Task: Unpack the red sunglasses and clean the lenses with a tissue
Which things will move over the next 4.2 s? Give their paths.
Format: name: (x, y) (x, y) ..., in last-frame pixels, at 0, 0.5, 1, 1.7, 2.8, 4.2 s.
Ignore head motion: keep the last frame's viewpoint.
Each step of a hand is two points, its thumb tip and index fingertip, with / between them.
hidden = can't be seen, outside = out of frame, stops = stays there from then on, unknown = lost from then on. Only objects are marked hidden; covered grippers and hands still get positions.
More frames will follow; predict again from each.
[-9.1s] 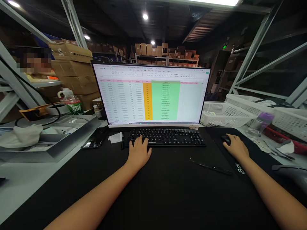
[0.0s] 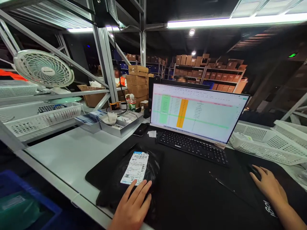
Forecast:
black plastic mailer bag: (134, 179) (140, 157) (149, 184) (152, 178) (146, 186) (150, 198)
slim black utility knife: (228, 188) (228, 188) (228, 188) (231, 177) (251, 178) (243, 183)
left hand: (146, 200)/(152, 196) (129, 171)/(138, 165) (123, 147)/(124, 146) (133, 147)/(135, 148) (147, 159)/(140, 155) (146, 150)/(149, 143)
right hand: (253, 171)/(254, 166) (253, 171)/(255, 167) (253, 168)/(254, 167) (236, 181)/(236, 181) (254, 186)/(253, 180) (175, 190)/(179, 199)

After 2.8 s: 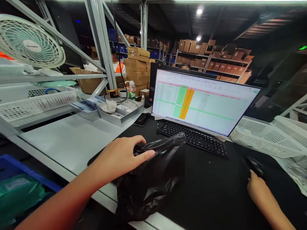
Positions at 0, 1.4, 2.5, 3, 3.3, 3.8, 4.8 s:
black plastic mailer bag: (151, 176) (155, 186) (156, 201) (154, 202) (163, 182) (166, 190) (165, 197)
pale blue wrapped box: hidden (169, 161) (162, 179) (157, 171) (157, 180) (171, 179) (159, 175)
slim black utility knife: (248, 169) (241, 173) stops
left hand: (152, 150)/(144, 145) (150, 140)/(152, 133) (136, 182)/(129, 190) (147, 185)/(150, 191) (150, 219)/outside (139, 214)/(131, 200) (143, 220)/(133, 227)
right hand: (250, 176)/(249, 170) (179, 179)/(183, 188) (180, 188)/(190, 203) (158, 185)/(155, 193) (161, 220)/outside (200, 180)/(202, 185) unknown

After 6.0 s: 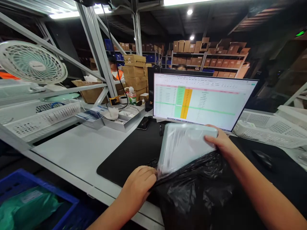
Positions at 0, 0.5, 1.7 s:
black plastic mailer bag: (197, 195) (128, 133) (125, 138)
pale blue wrapped box: (186, 148) (224, 157) (171, 144)
left hand: (149, 181)/(157, 184) (125, 156)/(118, 157) (167, 150)/(163, 147)
right hand: (203, 136)/(201, 130) (241, 140)/(234, 135) outside

